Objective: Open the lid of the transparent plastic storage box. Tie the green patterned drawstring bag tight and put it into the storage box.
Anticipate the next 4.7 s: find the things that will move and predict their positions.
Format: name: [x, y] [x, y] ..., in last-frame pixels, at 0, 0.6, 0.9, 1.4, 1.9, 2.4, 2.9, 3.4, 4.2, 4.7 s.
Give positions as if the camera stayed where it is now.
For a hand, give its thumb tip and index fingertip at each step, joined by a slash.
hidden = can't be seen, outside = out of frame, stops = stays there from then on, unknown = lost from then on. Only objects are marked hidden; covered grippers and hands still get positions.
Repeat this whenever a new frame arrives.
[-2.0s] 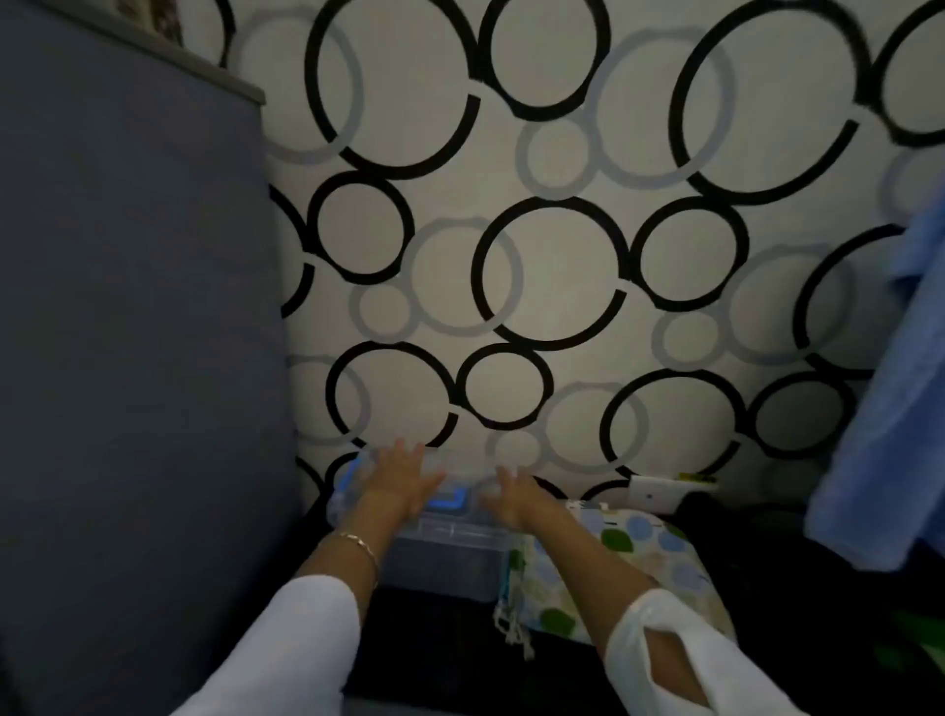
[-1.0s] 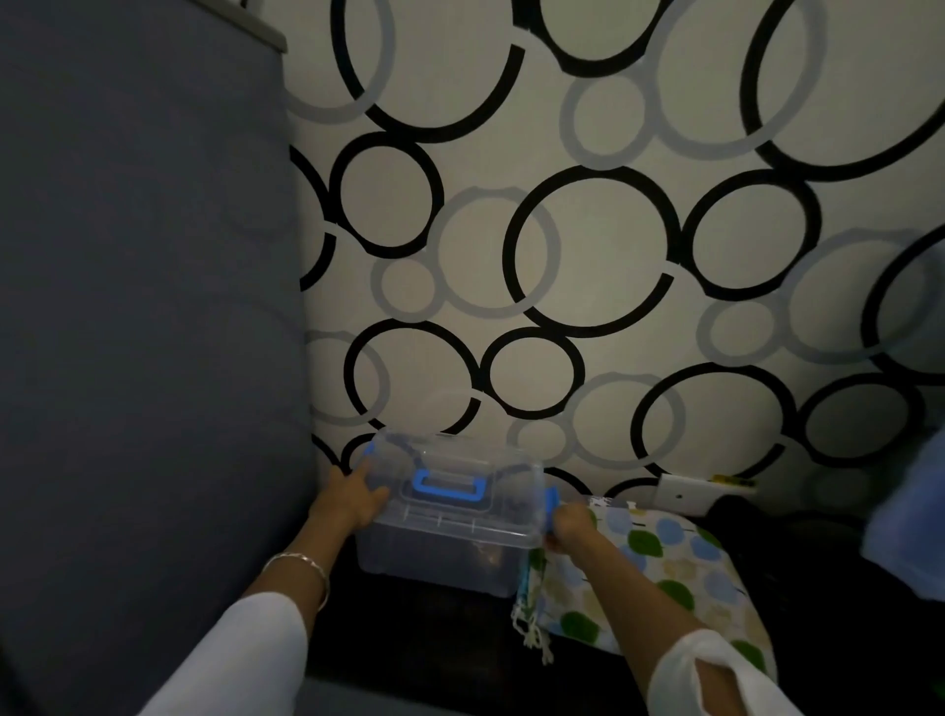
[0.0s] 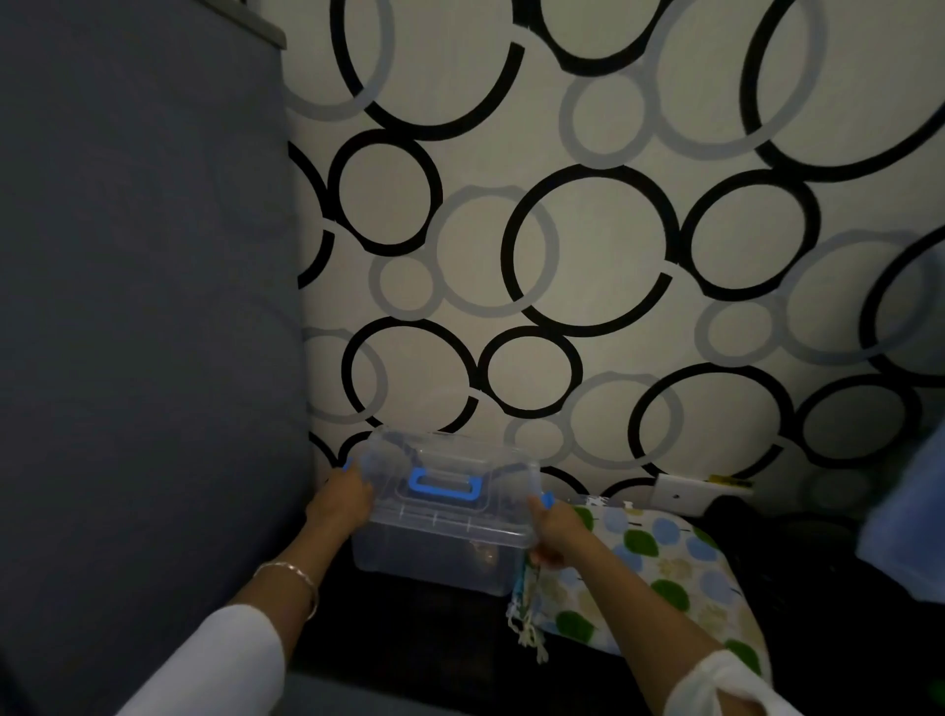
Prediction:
transparent plastic storage box: [442, 546] [436, 561] [442, 560] [450, 551] [450, 551] [462, 547] [448, 551] [456, 555] [476, 549] [476, 549]
transparent lid with blue handle: [446, 486] [447, 509] [456, 506] [453, 444] [381, 433] [331, 524] [349, 528] stops
green patterned drawstring bag: [647, 580] [647, 580] [647, 580] [647, 580] [647, 580] [647, 580] [647, 580] [641, 586] [721, 487] [653, 519]
left hand: [369, 484]/[360, 474] [387, 501]/[366, 489] [392, 507]/[375, 491] [417, 451]/[389, 443] [329, 455]/[330, 462] [330, 542]/[347, 552] [399, 479]/[383, 503] [438, 509]/[427, 471] [672, 406]/[682, 366] [644, 419]/[609, 431]
right hand: [529, 498]/[531, 529] [494, 500]/[504, 523] [502, 509]/[506, 513] [486, 432]/[504, 423] [449, 421]/[472, 414] [521, 516]/[524, 517] [504, 531]/[508, 532] [533, 598]/[548, 587] [814, 341]/[788, 344] [716, 407]/[734, 431]

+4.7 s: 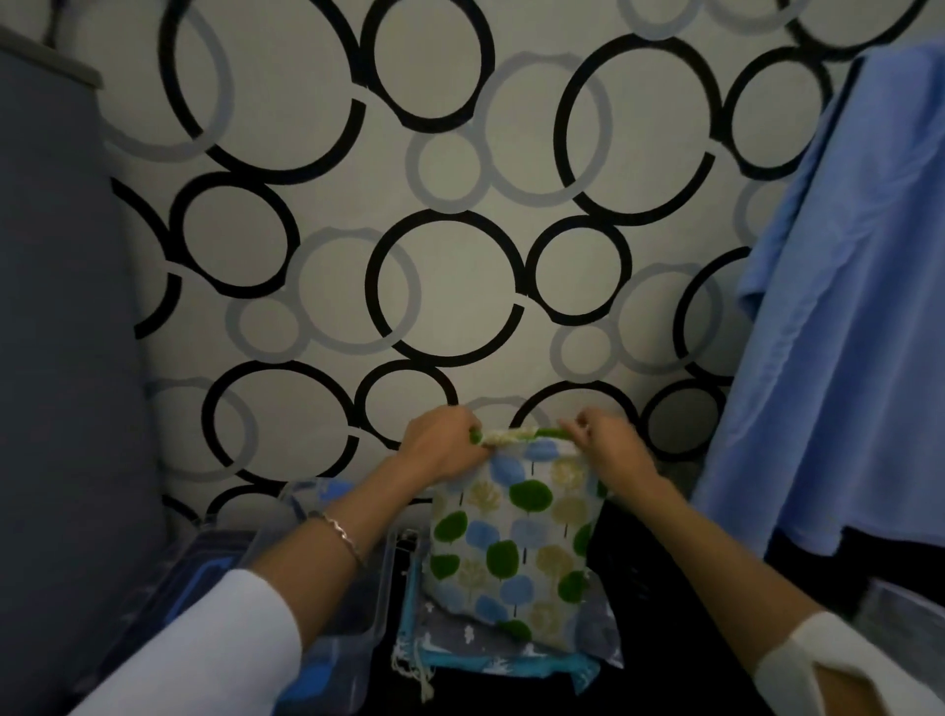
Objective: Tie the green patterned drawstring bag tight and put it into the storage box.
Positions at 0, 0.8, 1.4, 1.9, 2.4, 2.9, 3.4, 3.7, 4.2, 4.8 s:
green patterned drawstring bag: [512, 534] [496, 552] [488, 557] [470, 576] [480, 593] [483, 586] [480, 581] [477, 577] [485, 573] [478, 594]
left hand: [498, 441]/[468, 456] [473, 472]/[428, 480] [358, 434]/[353, 463] [390, 365]/[413, 387] [494, 420]/[503, 465] [520, 469]/[487, 492] [498, 448]/[490, 474] [495, 442]/[486, 468] [444, 429]/[453, 451] [452, 416]/[449, 433]
right hand: [561, 422]/[577, 442] [574, 491]/[557, 490] [635, 466]/[651, 489] [566, 406]/[553, 401] [477, 446]/[460, 463] [499, 428]/[485, 452] [522, 472]/[489, 470] [489, 476]/[487, 483] [572, 412]/[546, 431] [485, 500]/[490, 515]

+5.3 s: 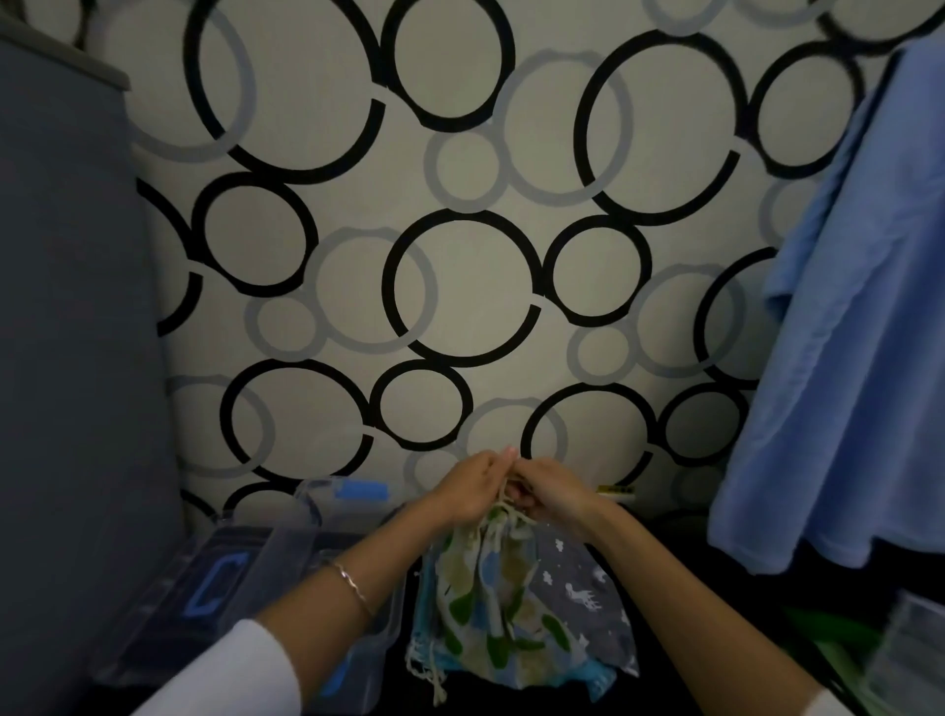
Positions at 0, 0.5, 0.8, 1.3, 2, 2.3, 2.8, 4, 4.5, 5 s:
left hand: [518, 447]/[518, 491] [438, 458]/[435, 473] [469, 462]/[476, 467] [515, 483]/[511, 488] [510, 476]/[501, 486] [513, 465]/[515, 463] [507, 475]/[500, 484] [513, 500]/[511, 512] [506, 495]/[507, 497] [520, 492]/[521, 493]
right hand: [502, 461]/[515, 493] [532, 459]/[521, 484] [517, 464]/[517, 499] [511, 486]/[522, 481] [510, 479]/[502, 496] [509, 478]/[504, 474] [508, 479]/[518, 480] [521, 508]/[538, 515] [514, 502]/[523, 514] [507, 512]/[505, 512]

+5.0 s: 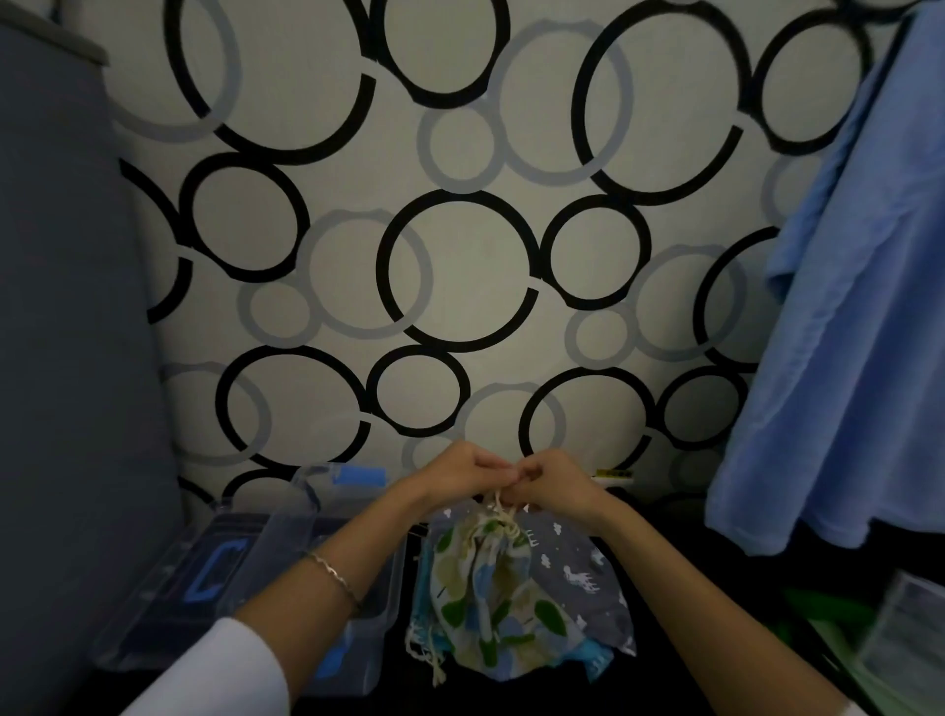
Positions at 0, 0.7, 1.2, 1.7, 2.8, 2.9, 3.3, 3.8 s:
green patterned drawstring bag: [495, 593] [495, 592] [488, 588] [489, 590] [494, 585] [494, 580] [487, 561] [476, 435]
left hand: [517, 476]/[518, 477] [506, 489]/[505, 485] [502, 467]/[490, 485] [498, 475]/[494, 484] [473, 457]/[485, 450] [458, 454]/[471, 450] [461, 431]/[466, 447] [444, 412]/[514, 470]
right hand: [504, 496]/[502, 497] [510, 491]/[504, 504] [492, 478]/[502, 488] [493, 486]/[497, 488] [525, 487]/[532, 502] [536, 489]/[542, 506] [492, 478]/[494, 491] [485, 329]/[487, 348]

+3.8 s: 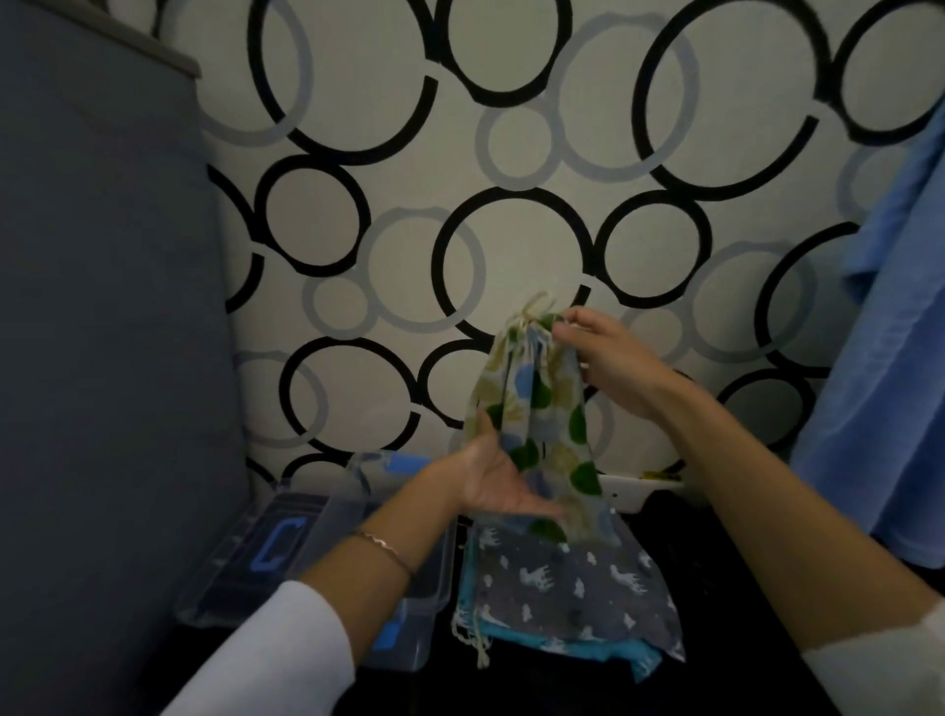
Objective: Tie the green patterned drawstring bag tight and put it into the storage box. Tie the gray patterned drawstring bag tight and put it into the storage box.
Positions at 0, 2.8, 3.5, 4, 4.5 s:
green patterned drawstring bag: [537, 428] [380, 520] [411, 546] stops
gray patterned drawstring bag: [569, 583] [569, 583] [601, 561] [630, 450] [553, 509]
left hand: [501, 406]/[569, 466] [384, 600]/[377, 578] [461, 506]/[461, 499] [561, 427]/[533, 356] [516, 408]/[503, 411]
right hand: [548, 324]/[550, 343] [457, 460]/[454, 461] [551, 526]/[555, 538] [687, 343]/[685, 364] [622, 430]/[599, 434]

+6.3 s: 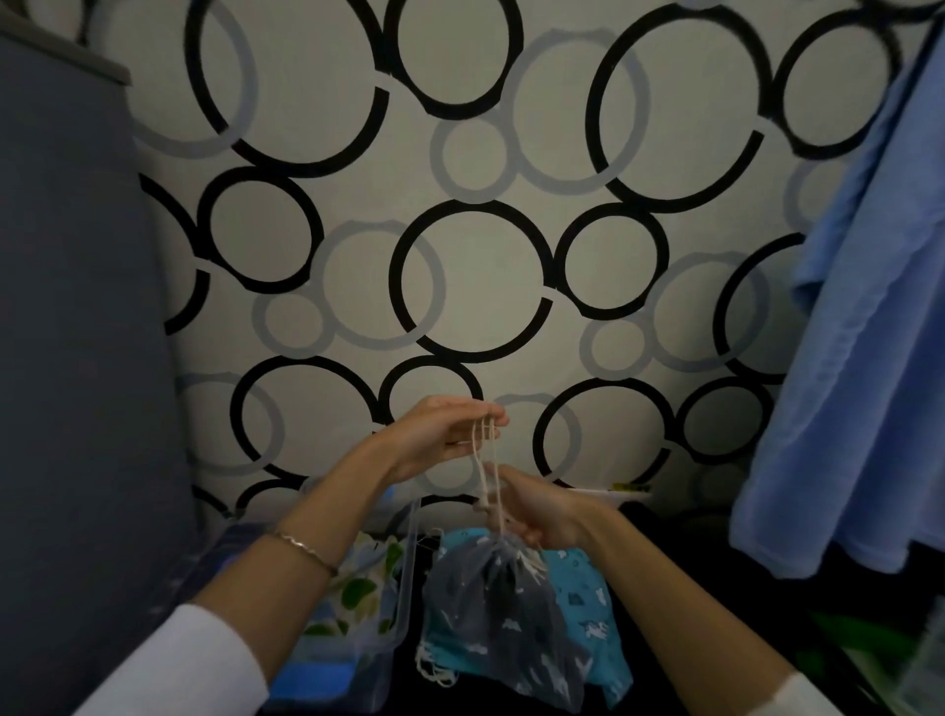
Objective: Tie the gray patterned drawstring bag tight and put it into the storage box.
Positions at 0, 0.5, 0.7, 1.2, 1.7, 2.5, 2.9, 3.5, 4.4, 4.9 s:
left hand: [489, 412]/[506, 415] [472, 436]/[485, 417] [476, 446]/[480, 418] [488, 440]/[484, 439] [506, 463]/[469, 452] [508, 465]/[496, 491] [508, 468]/[508, 483] [451, 480]/[446, 491] [517, 480]/[508, 486] [487, 500]/[476, 527]
right hand: [483, 470]/[479, 515] [519, 524]/[536, 529] [510, 518]/[505, 523] [477, 468]/[473, 496] [511, 465]/[502, 480] [510, 491]/[502, 504] [545, 431]/[517, 439] [534, 520]/[547, 531] [514, 487]/[524, 514] [499, 498]/[494, 523]

